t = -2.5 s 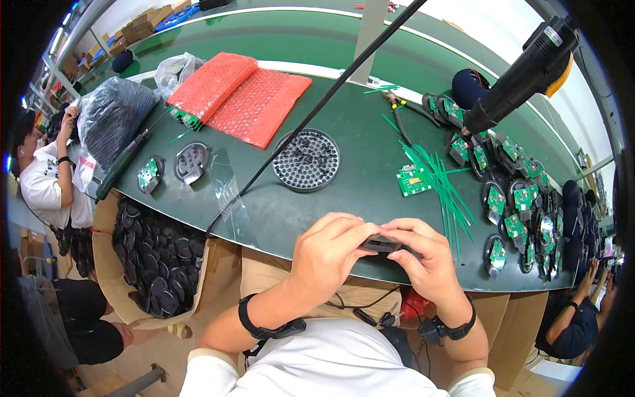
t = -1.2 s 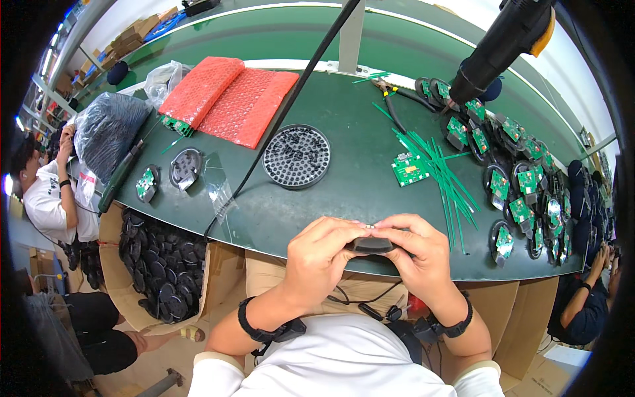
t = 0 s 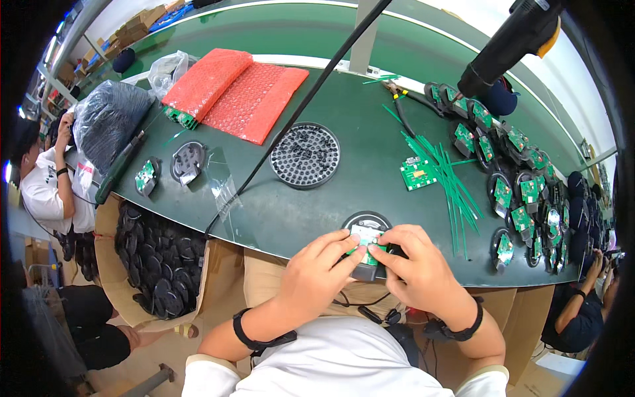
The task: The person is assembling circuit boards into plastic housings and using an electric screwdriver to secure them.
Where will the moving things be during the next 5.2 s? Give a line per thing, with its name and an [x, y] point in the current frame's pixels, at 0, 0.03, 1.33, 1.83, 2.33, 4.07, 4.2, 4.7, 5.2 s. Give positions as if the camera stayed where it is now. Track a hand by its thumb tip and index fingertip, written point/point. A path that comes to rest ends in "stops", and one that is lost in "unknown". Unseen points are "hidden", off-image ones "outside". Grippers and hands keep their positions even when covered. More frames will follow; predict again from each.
black round housing with circuit board: [366, 242] [367, 242] [369, 231] [371, 231] [371, 236] [371, 236] [371, 236] [372, 232] [373, 230]
black and yellow electric screwdriver: [509, 48] [509, 48] [509, 48] [509, 48] [509, 48] [492, 151] [487, 157] [469, 167] [455, 165]
left hand: [351, 278]/[360, 248] [350, 279]/[360, 249] [368, 274]/[366, 241] [367, 272]/[367, 238] [321, 165]/[319, 161] [366, 227]/[370, 210] [365, 237]/[366, 211] [376, 271]/[372, 234] [376, 271]/[374, 233]
right hand: [389, 264]/[380, 249] [389, 265]/[380, 250] [380, 234]/[382, 223] [379, 235]/[384, 221] [494, 131]/[501, 90] [423, 155]/[437, 122] [416, 161]/[433, 130] [394, 161]/[412, 136] [374, 174]/[393, 149]

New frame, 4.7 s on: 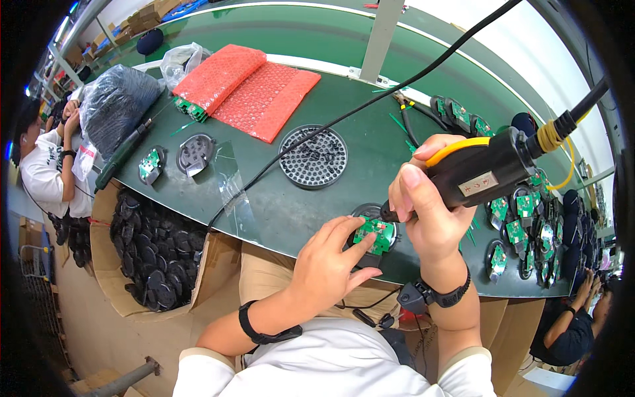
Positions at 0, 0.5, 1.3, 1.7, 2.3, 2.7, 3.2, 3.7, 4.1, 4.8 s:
black round housing with circuit board: [374, 235] [375, 233] [374, 235] [374, 234] [402, 244] [441, 245] hidden hidden hidden hidden
black and yellow electric screwdriver: [471, 177] [460, 174] [442, 175] [506, 66] [526, 74] stops
black round plastic housing: [195, 154] [195, 154] [195, 154] [195, 154] [195, 154] [195, 154] [195, 154] [195, 154] [198, 151] [359, 232]
left hand: [374, 273]/[374, 237] [374, 273]/[375, 237] [372, 273]/[375, 237] [363, 267]/[371, 229] [374, 262]/[387, 231] [371, 252]/[387, 227] [355, 234]/[363, 224] [316, 197]/[314, 189] [218, 173]/[208, 151] [346, 270]/[359, 253]
right hand: [405, 167]/[422, 145] [383, 178]/[403, 156] [377, 181]/[390, 151] [474, 75]/[476, 57] [407, 257]/[411, 239] [454, 258]/[464, 255] [562, 265]/[563, 267] [520, 218]/[520, 218] [403, 204]/[405, 200] [414, 197]/[419, 162]

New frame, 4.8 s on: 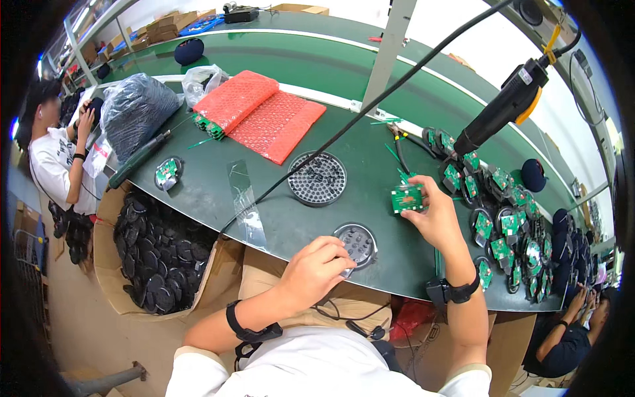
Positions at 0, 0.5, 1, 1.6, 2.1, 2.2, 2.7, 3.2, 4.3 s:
black round plastic housing: [354, 245] [360, 237] [362, 240] [365, 249] [362, 241] [362, 244] [360, 234] [364, 230] [363, 229]
small green circuit board: [407, 198] [374, 232] [366, 236] [366, 226] [364, 242] [362, 244] [365, 226] [368, 221] [366, 218]
left hand: [341, 280]/[354, 263] [359, 263]/[357, 236] [349, 248]/[354, 230] [355, 245]/[358, 230] [359, 269]/[360, 232] [356, 277]/[362, 236] [359, 245]/[361, 217] [362, 242]/[361, 217] [357, 233]/[355, 217]
right hand: [404, 218]/[409, 187] [382, 226]/[374, 209] [372, 226]/[367, 216] [384, 217]/[376, 209] [375, 231]/[370, 225] [374, 235]/[371, 228] [375, 244]/[369, 224] [379, 229]/[373, 221] [374, 239]/[376, 224]

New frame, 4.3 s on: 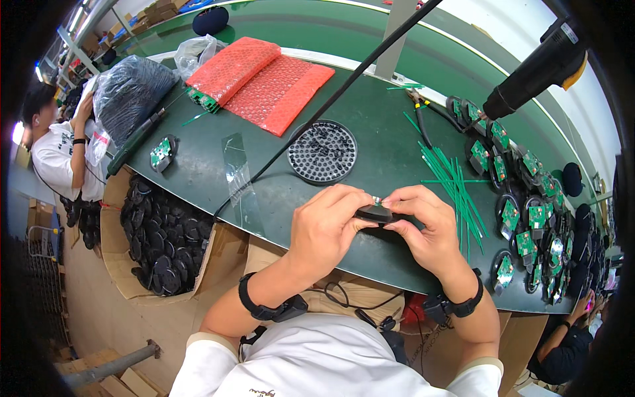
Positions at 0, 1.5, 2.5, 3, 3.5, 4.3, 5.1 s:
black and yellow electric screwdriver: [538, 73] [538, 73] [560, 122] [495, 164] [475, 181] [465, 185] [441, 185]
black round plastic housing: [375, 213] [367, 236] stops
small green circuit board: [379, 201] [368, 237] stops
left hand: [367, 218]/[365, 200] [354, 248]/[354, 221] [352, 181]/[352, 176] [355, 225]/[361, 217] [357, 228]/[364, 217] [364, 266]/[364, 233] [367, 275]/[367, 242]
right hand: [387, 226]/[390, 208] [409, 215]/[408, 199] [596, 143]/[551, 53] [455, 167]/[453, 135] [414, 179]/[428, 145] [399, 177]/[416, 150] [373, 179]/[391, 152]

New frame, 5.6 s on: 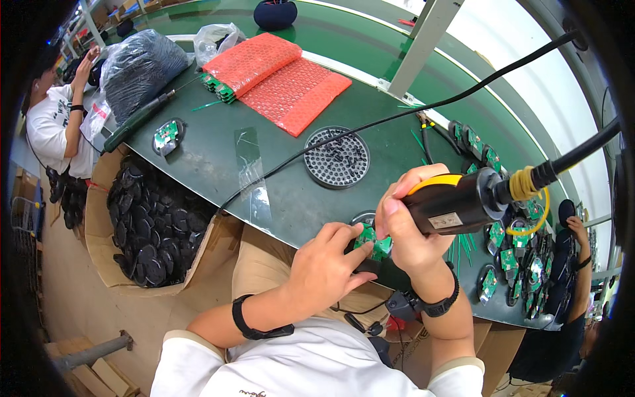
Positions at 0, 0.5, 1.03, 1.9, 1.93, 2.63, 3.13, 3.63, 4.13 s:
black and yellow electric screwdriver: [449, 203] [452, 199] [554, 119] stops
black round plastic housing: [370, 239] [372, 239] [375, 237] [562, 267] [563, 266] hidden hidden hidden hidden
left hand: [369, 277]/[370, 247] [369, 276]/[370, 246] [362, 259]/[369, 230] [359, 234]/[368, 228] [359, 234]/[367, 228] [357, 241]/[361, 231] [168, 201]/[169, 198] [187, 216]/[185, 207] [186, 207]/[174, 201]
right hand: [382, 201]/[404, 182] [396, 193]/[411, 167] [450, 192]/[465, 166] [556, 275]/[557, 278] [559, 276]/[560, 278] [465, 252]/[465, 251] [398, 255]/[397, 256] [404, 253]/[404, 255] [391, 251]/[393, 252]

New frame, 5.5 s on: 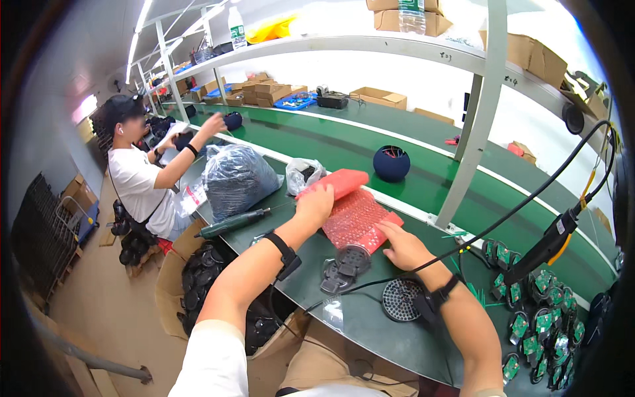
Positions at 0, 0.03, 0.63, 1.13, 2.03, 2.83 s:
red bubble wrap: [349, 208] [349, 206] [361, 201] [387, 211] [359, 218] [359, 218]
large green circuit board panel: hidden hidden hidden [354, 197] [366, 196] [427, 341]
stack of green circuit board panels: hidden hidden [318, 201] [338, 218] [293, 225] [293, 225]
left hand: [326, 201]/[324, 192] [324, 195]/[322, 187] [303, 186]/[314, 184] [342, 215]/[335, 191] [364, 196]/[356, 179] [405, 361]/[418, 330]
right hand: [386, 249]/[383, 236] [382, 246]/[379, 234] [369, 200]/[365, 197] [345, 203]/[356, 198] [386, 203]/[383, 196] [442, 359]/[438, 354]

